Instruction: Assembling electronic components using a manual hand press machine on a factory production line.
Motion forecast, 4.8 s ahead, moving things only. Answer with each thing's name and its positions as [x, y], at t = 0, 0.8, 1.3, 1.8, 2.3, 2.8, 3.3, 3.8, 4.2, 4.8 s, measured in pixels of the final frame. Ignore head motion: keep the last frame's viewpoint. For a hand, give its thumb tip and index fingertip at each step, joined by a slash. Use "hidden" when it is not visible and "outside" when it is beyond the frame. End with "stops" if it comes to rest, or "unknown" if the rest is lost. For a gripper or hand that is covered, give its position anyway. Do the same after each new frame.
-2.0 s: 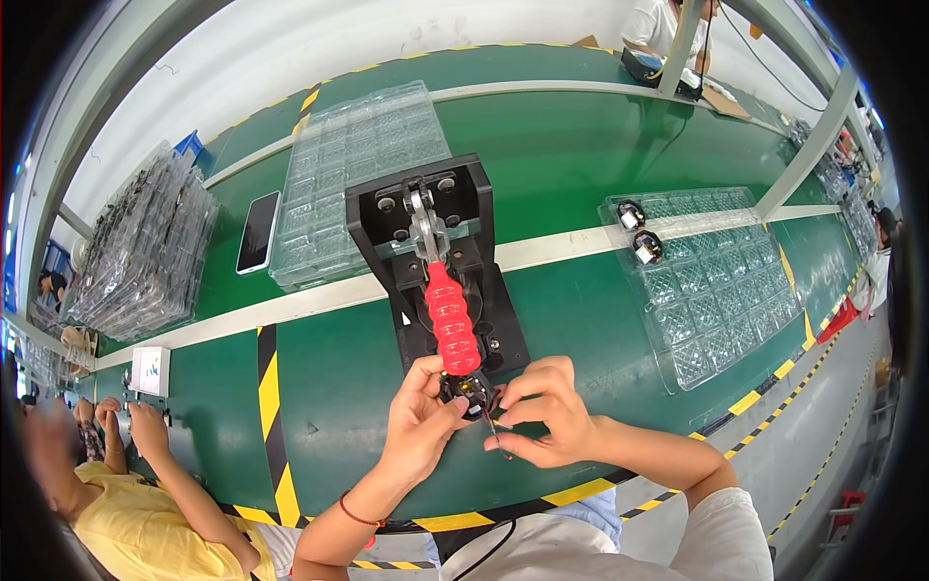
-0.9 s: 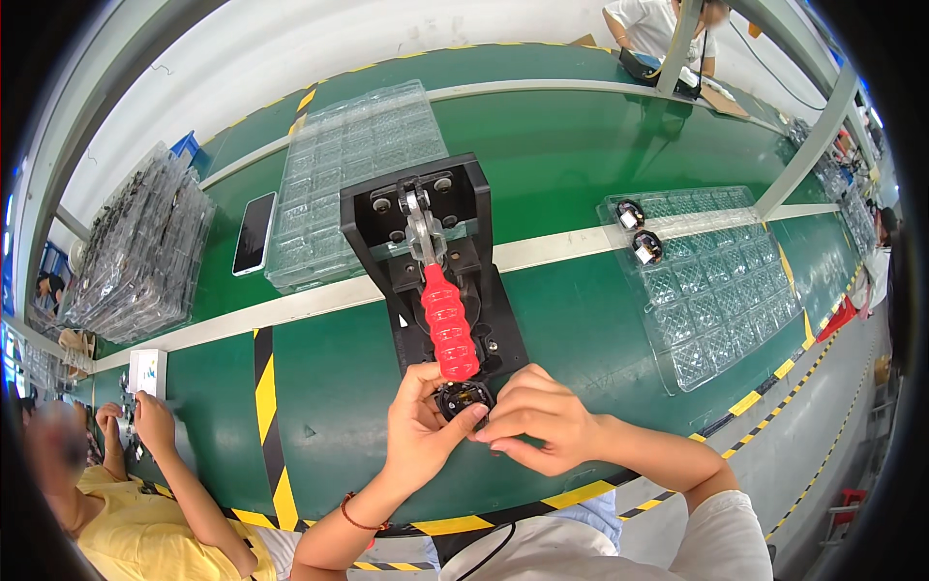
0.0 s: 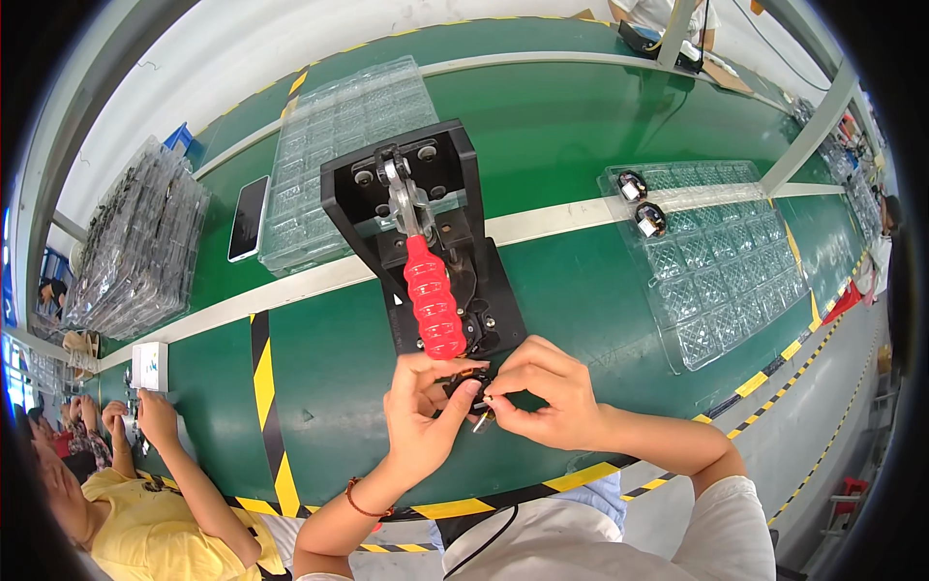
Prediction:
left hand: [472, 385]/[465, 371] [483, 397]/[484, 369] [477, 393]/[481, 371] [472, 383]/[471, 361] [475, 388]/[476, 364] [476, 395]/[481, 371] [473, 393]/[482, 372] [471, 392]/[481, 376] [474, 392]/[482, 370] [465, 386]/[473, 378]
right hand: [493, 398]/[494, 390] [495, 395]/[513, 392] [494, 398]/[506, 398] [492, 400]/[502, 386] [488, 398]/[507, 396] [486, 402]/[503, 398] [485, 405]/[503, 402] [482, 410]/[500, 406] [485, 402]/[500, 394] [500, 398]/[519, 371]

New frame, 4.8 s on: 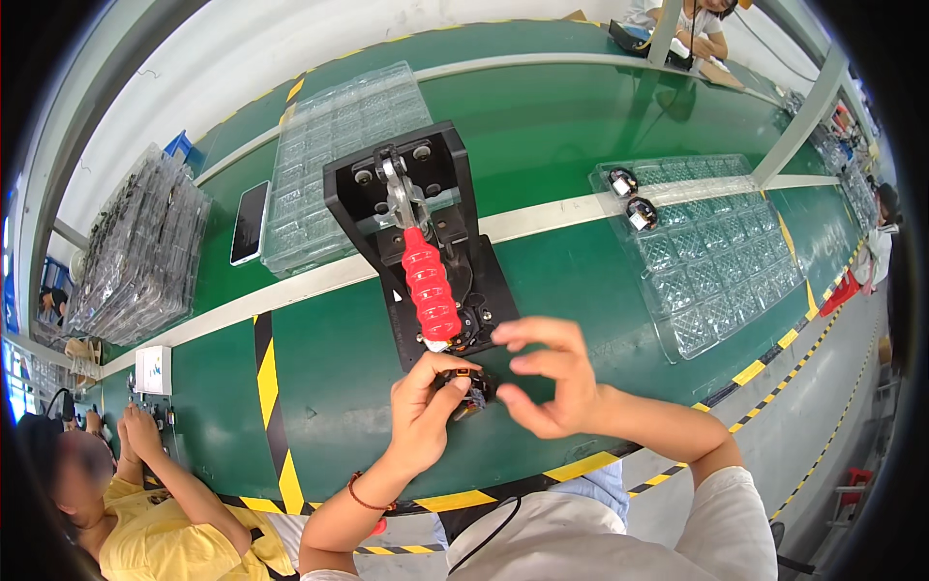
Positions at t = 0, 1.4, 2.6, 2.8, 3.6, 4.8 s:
red-handled press lever: [428, 288] [428, 288] [428, 288] [428, 288] [428, 288] [388, 133]
round black component with battery: [466, 324] [466, 324] [663, 242] [666, 244] [684, 266] [684, 266]
round black component with battery: [464, 389] [426, 348] [427, 341] [378, 359] [463, 352] [465, 331]
left hand: [464, 378]/[472, 369] [414, 336]/[419, 323] [415, 342]/[405, 297] [378, 365]/[372, 316] [468, 380]/[459, 335] [466, 360]/[453, 339]
right hand: [498, 387]/[515, 357] [504, 320]/[500, 296] [673, 270]/[664, 216] [673, 264]/[659, 213] [478, 133]/[463, 87] [315, 138]/[319, 91]

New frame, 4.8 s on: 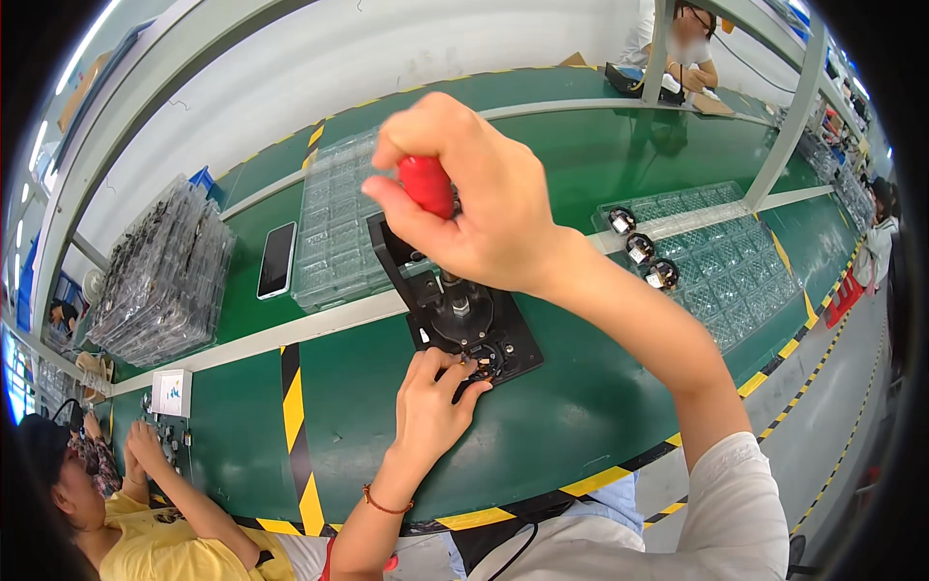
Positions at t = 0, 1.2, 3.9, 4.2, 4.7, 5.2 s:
red-handled press lever: [427, 184] [468, 315] stops
round black component with battery: hidden hidden [477, 403] [498, 387] [501, 396] [497, 396]
left hand: [483, 388]/[471, 367] [457, 369]/[451, 354] [513, 409]/[517, 373] [510, 390]/[506, 350] [491, 379]/[507, 372] [501, 391]/[502, 369]
right hand: [368, 185]/[377, 148] outside unknown

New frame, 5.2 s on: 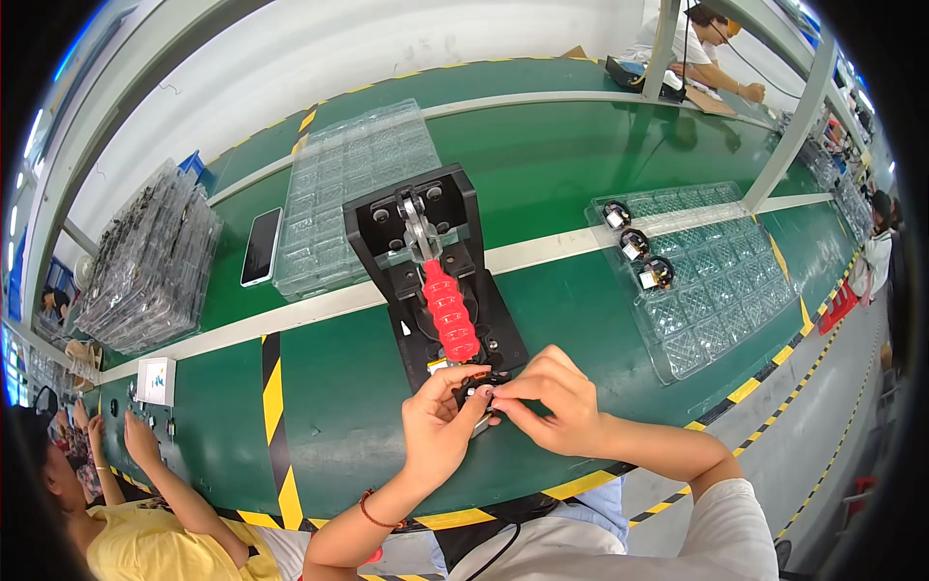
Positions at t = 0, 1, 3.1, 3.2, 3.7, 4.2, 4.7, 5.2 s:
red-handled press lever: [449, 314] [449, 314] [449, 314] [449, 314] [449, 314] [440, 312] [378, 150] [378, 150]
round black component with battery: [480, 395] [483, 399] [483, 402] [484, 402] [483, 401] [402, 370] [410, 354] [419, 352]
left hand: [485, 390]/[486, 367] [487, 398]/[491, 376] [485, 401]/[490, 380] [484, 396]/[490, 376] [479, 394]/[486, 379] [387, 354]/[392, 340] [395, 348]/[399, 336] [413, 352]/[404, 334]
right hand: [497, 404]/[504, 393] [500, 407]/[497, 397] [498, 422]/[491, 402] [498, 415]/[495, 393] [501, 416]/[506, 380] [403, 329]/[423, 299] [467, 136]/[482, 132] [489, 393]/[474, 341]

